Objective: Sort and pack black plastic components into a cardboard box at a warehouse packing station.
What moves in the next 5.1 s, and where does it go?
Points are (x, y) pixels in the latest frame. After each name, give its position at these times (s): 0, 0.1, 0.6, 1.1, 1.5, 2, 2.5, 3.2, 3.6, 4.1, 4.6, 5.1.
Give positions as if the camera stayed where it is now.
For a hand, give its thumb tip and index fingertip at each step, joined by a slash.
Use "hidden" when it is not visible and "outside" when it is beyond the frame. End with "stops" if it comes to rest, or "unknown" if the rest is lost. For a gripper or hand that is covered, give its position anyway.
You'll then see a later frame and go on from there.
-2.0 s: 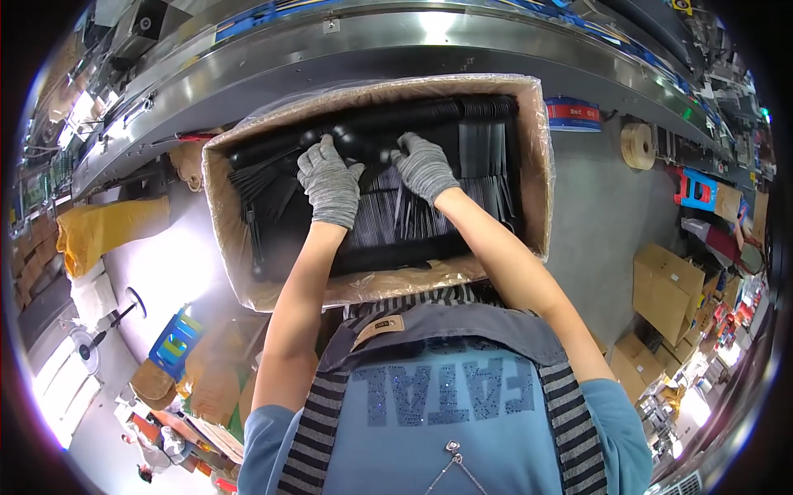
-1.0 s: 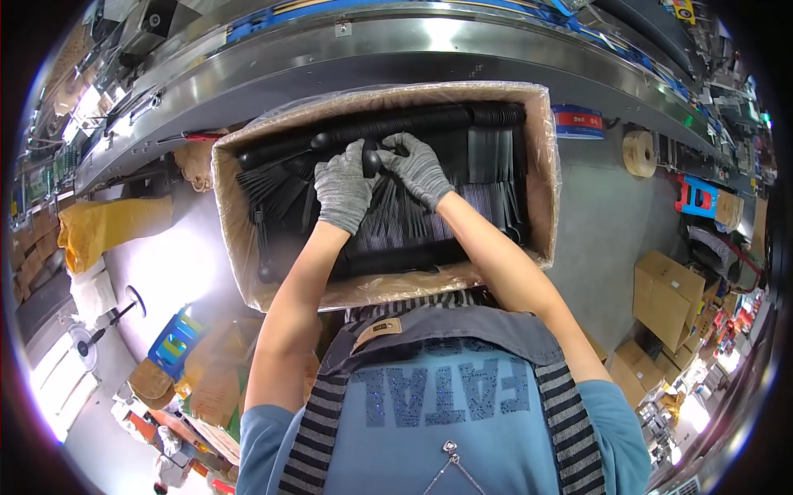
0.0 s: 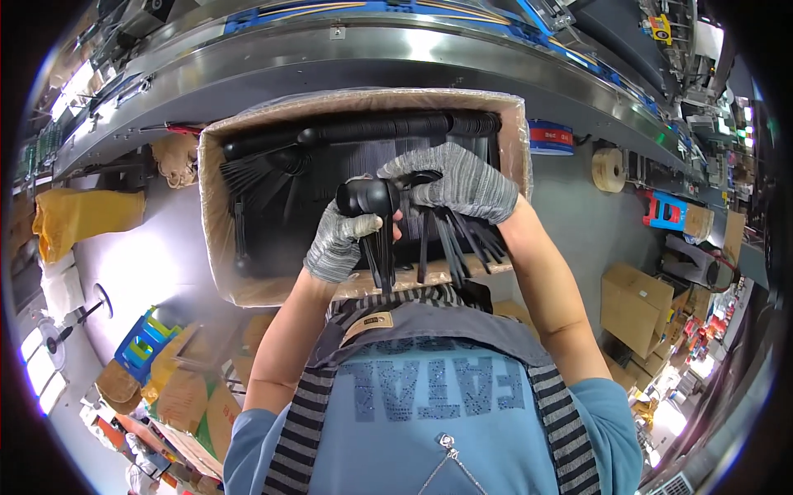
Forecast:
bunch of black plastic spoons: (399, 217) (400, 222) (413, 265) (408, 268) (413, 265) (403, 265) (412, 269) (419, 273) (418, 260) (415, 221) (411, 227) (409, 241)
left hand: (382, 222)/(384, 194) (395, 230)/(397, 202) (400, 280)/(397, 240) (393, 285)/(387, 256) (388, 272)/(377, 222) (395, 281)/(398, 255) (414, 298)/(406, 274) (427, 295)/(415, 270) (434, 285)/(428, 251) (415, 232)/(410, 207) (410, 246)/(410, 218) (425, 267)/(417, 238)
right hand: (405, 197)/(386, 174) (393, 186)/(389, 174) (404, 267)/(399, 231) (405, 282)/(400, 239) (403, 274)/(404, 228) (400, 278)/(398, 232) (396, 288)/(389, 248) (415, 308)/(415, 243) (425, 289)/(420, 226) (421, 234)/(420, 182) (415, 243)/(415, 197) (412, 266)/(405, 207)

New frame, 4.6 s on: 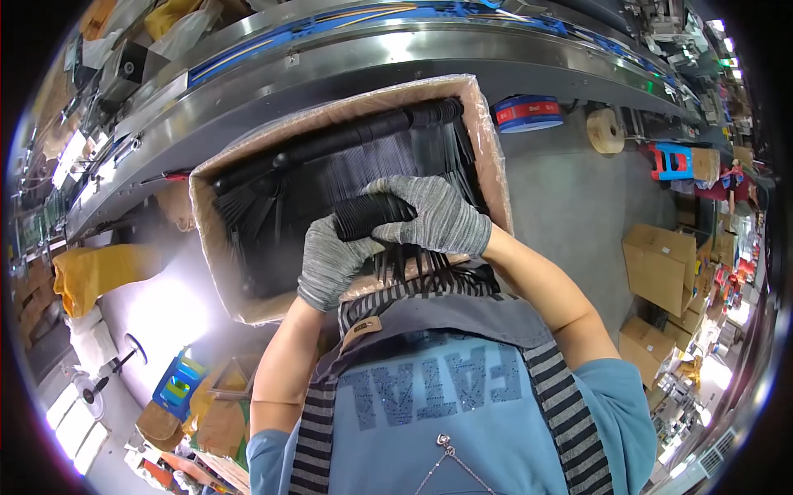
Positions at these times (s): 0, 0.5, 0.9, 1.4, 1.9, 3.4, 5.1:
bunch of black plastic spoons: (378, 223) (380, 237) (390, 243) (361, 207) (343, 173) (371, 237) hidden
left hand: (382, 242)/(378, 215) (401, 259)/(391, 233) (407, 266)/(400, 232) (378, 238)/(374, 195) (337, 199)/(349, 179) (436, 211)/(442, 180) (409, 159)/(389, 125)
right hand: (381, 237)/(373, 193) (385, 260)/(371, 205) (399, 252)/(402, 206) (377, 226)/(379, 181) (367, 196)/(370, 161) (373, 240)/(382, 197) unknown

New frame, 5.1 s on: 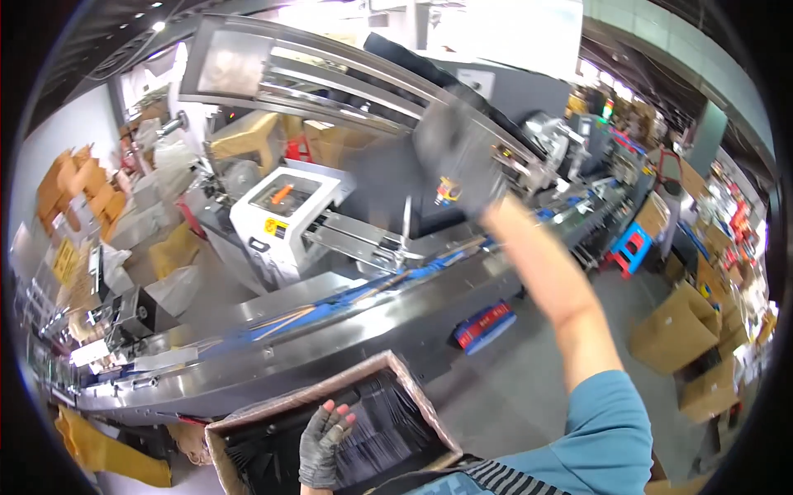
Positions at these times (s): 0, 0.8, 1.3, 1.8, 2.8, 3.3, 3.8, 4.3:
bunch of black plastic spoons: (403, 167) (325, 57) hidden hidden hidden hidden hidden hidden
smaller bunch of black plastic spoons: hidden hidden hidden (257, 455) (289, 442) (321, 457) (323, 478) (346, 494)
left hand: (344, 429)/(333, 407) (324, 452)/(318, 443) (325, 449)/(319, 443) (275, 463)/(245, 441) (313, 457)/(285, 439) (307, 467)/(308, 462) (320, 485)/(329, 482) outside
right hand: (435, 140)/(429, 135) (309, 30)/(312, 28) (560, 162)/(554, 158) (351, 319)/(342, 308) (282, 448)/(286, 435) (316, 448)/(314, 441) (310, 467)/(300, 463) (326, 481)/(318, 470)

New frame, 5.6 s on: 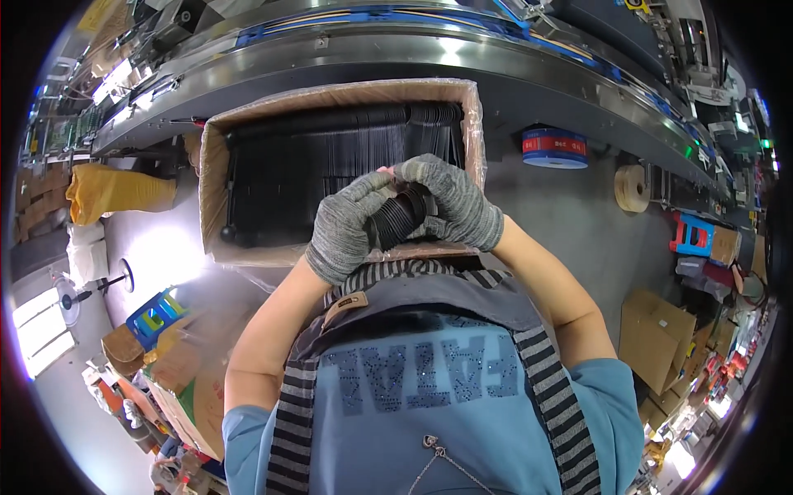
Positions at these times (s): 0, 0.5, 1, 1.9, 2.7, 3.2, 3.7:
smaller bunch of black plastic spoons: (399, 218) (399, 195) (395, 190) (374, 171) hidden hidden hidden
left hand: (395, 212)/(398, 191) (412, 220)/(413, 196) (410, 215)/(427, 186) (399, 192)/(407, 173) (383, 136)/(367, 99) (303, 223)/(288, 216) (289, 247)/(274, 235)
right hand: (404, 225)/(394, 179) (409, 217)/(389, 162) (405, 182)/(386, 151) (399, 162)/(377, 130) unknown

